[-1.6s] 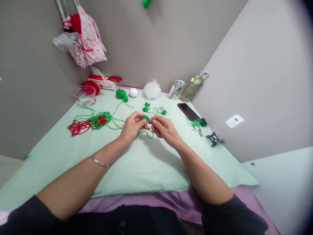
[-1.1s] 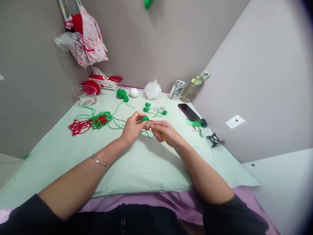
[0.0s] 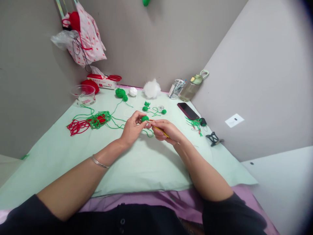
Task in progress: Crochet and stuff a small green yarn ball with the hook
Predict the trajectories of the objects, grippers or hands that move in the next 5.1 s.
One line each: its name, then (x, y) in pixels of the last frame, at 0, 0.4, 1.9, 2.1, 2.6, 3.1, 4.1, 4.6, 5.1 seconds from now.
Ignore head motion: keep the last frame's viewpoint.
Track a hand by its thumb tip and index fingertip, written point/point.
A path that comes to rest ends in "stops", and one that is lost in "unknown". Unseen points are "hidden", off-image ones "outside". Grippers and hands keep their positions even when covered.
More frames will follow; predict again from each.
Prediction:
yellow-handled crochet hook: (163, 133) (150, 124) (161, 132) (161, 135) (159, 131) hidden hidden hidden (177, 127)
green working yarn strand: (147, 134) (147, 134) (145, 133) (145, 129) (148, 131) (150, 132) (151, 133) (148, 130) (154, 124)
left hand: (149, 122)/(146, 118) (149, 121)/(149, 119) (147, 119)/(153, 117) (143, 116)/(147, 112) (148, 119)/(148, 113) (150, 121)/(147, 118) (150, 120)/(148, 119) (147, 119)/(146, 115) (149, 119)/(147, 112)
right hand: (151, 123)/(149, 128) (150, 125)/(150, 131) (153, 126)/(149, 131) (148, 127)/(145, 132) (149, 119)/(149, 123) (149, 123)/(150, 128) (150, 122)/(150, 127) (148, 125)/(149, 129) (166, 124)/(159, 124)

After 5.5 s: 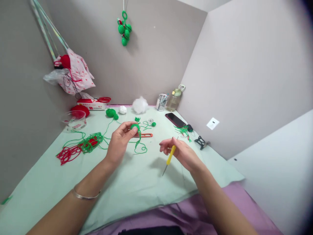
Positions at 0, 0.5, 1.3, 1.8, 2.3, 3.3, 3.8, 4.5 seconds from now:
small green crocheted ball: (135, 129) (136, 150) (82, 154) (71, 157) (82, 160) (119, 173) (126, 175) (127, 175)
yellow-handled crochet hook: (171, 155) (176, 165) (183, 152) (186, 146) (186, 151) (143, 162) (140, 163) (146, 177)
green working yarn strand: (140, 146) (141, 164) (117, 162) (134, 147) (124, 171) (136, 147) (142, 146) (143, 146)
left hand: (138, 128)/(138, 124) (139, 149)/(141, 144) (85, 150)/(88, 149) (75, 154)/(78, 152) (84, 155)/(87, 156) (121, 167)/(125, 169) (128, 170)/(131, 168) (128, 165)/(132, 161)
right hand: (172, 137)/(160, 147) (176, 140)/(167, 154) (138, 168)/(135, 179) (176, 139)/(177, 147) (183, 136)/(178, 142) (137, 165)/(138, 158) (138, 162)/(136, 161) (134, 176)/(123, 170)

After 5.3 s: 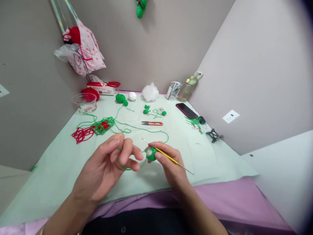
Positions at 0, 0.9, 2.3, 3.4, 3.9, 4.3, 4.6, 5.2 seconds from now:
small green crocheted ball: (151, 154) (150, 147) (151, 161) (149, 162) (154, 161) (153, 164) (149, 164) (151, 161)
yellow-handled crochet hook: (167, 157) (165, 156) (178, 162) (186, 151) (171, 196) (185, 167) (191, 155) (188, 164)
green working yarn strand: (154, 132) (147, 132) (157, 134) stops
left hand: (123, 137)/(113, 160) (149, 152)/(146, 131) (152, 166)/(138, 125) (150, 165)/(144, 130) (156, 164)/(142, 134) (155, 167)/(148, 137) (151, 168)/(147, 134) (150, 161)/(153, 140)
right hand: (154, 154)/(150, 146) (156, 147)/(150, 136) (161, 159)/(157, 154) (170, 155)/(161, 157) (157, 169)/(150, 167) (166, 163)/(161, 160) (176, 154)/(170, 154) (169, 158)/(161, 155)

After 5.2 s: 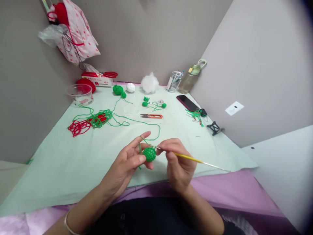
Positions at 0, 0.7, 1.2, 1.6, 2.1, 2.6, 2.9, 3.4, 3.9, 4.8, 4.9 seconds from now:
small green crocheted ball: (149, 154) (152, 156) (149, 157) (146, 154) (148, 156) (150, 158) (149, 155) (150, 158) (149, 161) (147, 157) (148, 156)
yellow-handled crochet hook: (188, 157) (183, 143) (187, 147) (169, 182) (190, 162) (173, 178) (190, 154) (182, 154) (181, 143) (182, 179) (171, 186)
left hand: (148, 154)/(151, 133) (153, 159)/(153, 142) (150, 160)/(153, 148) (150, 156)/(147, 135) (152, 160)/(148, 132) (156, 161)/(150, 133) (148, 153)/(153, 137) (156, 163)/(153, 136) (156, 167)/(156, 140) (153, 160)/(150, 138) (153, 158)/(150, 138)
right hand: (167, 151)/(159, 148) (169, 146)/(162, 147) (169, 150)/(160, 152) (153, 160)/(146, 158) (166, 158)/(159, 153) (158, 157)/(151, 153) (171, 149)/(164, 146) (164, 151)/(157, 150) (169, 149)/(162, 152) (157, 164)/(149, 160) (154, 161)/(147, 160)

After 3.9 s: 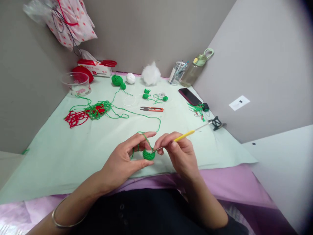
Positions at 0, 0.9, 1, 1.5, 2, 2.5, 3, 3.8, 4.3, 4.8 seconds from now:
yellow-handled crochet hook: (183, 136) (183, 173) (171, 179) (192, 156) (172, 170) (188, 139) (181, 139) (182, 140) (180, 144) (179, 182)
left hand: (156, 160)/(156, 133) (153, 153)/(151, 131) (153, 151)/(151, 131) (151, 155)/(150, 128) (152, 152)/(149, 129) (146, 148)/(154, 135) (154, 159)/(157, 135) (149, 159)/(157, 146) (149, 158)/(156, 140) (154, 155)/(154, 144)
right hand: (170, 142)/(162, 146) (157, 157)/(149, 154) (153, 155)/(146, 153) (168, 152)/(161, 147) (156, 152)/(149, 145) (176, 139)/(168, 142) (167, 141)/(160, 142) (167, 146)/(159, 150) (164, 148)/(155, 152) (156, 163)/(150, 156)

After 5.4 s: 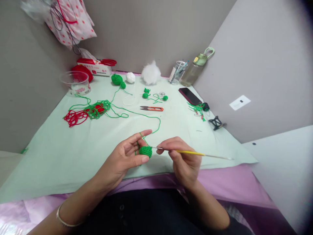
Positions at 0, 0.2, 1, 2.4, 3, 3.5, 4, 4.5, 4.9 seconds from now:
yellow-handled crochet hook: (189, 153) (186, 140) (181, 136) (182, 146) (166, 180) (187, 145) (181, 147) (187, 153) (185, 142)
left hand: (151, 156)/(150, 131) (149, 155)/(152, 134) (143, 145)/(156, 136) (150, 158)/(155, 140) (152, 147)/(154, 134) (152, 157)/(154, 135) (150, 150)/(153, 134) (148, 148)/(153, 134) (154, 158)/(155, 138)
right hand: (169, 150)/(162, 147) (173, 141)/(166, 144) (173, 136)/(167, 142) (165, 148)/(156, 149) (155, 157)/(146, 157) (171, 146)/(164, 146) (165, 146)/(158, 143) (168, 148)/(162, 144) (174, 144)/(166, 145)

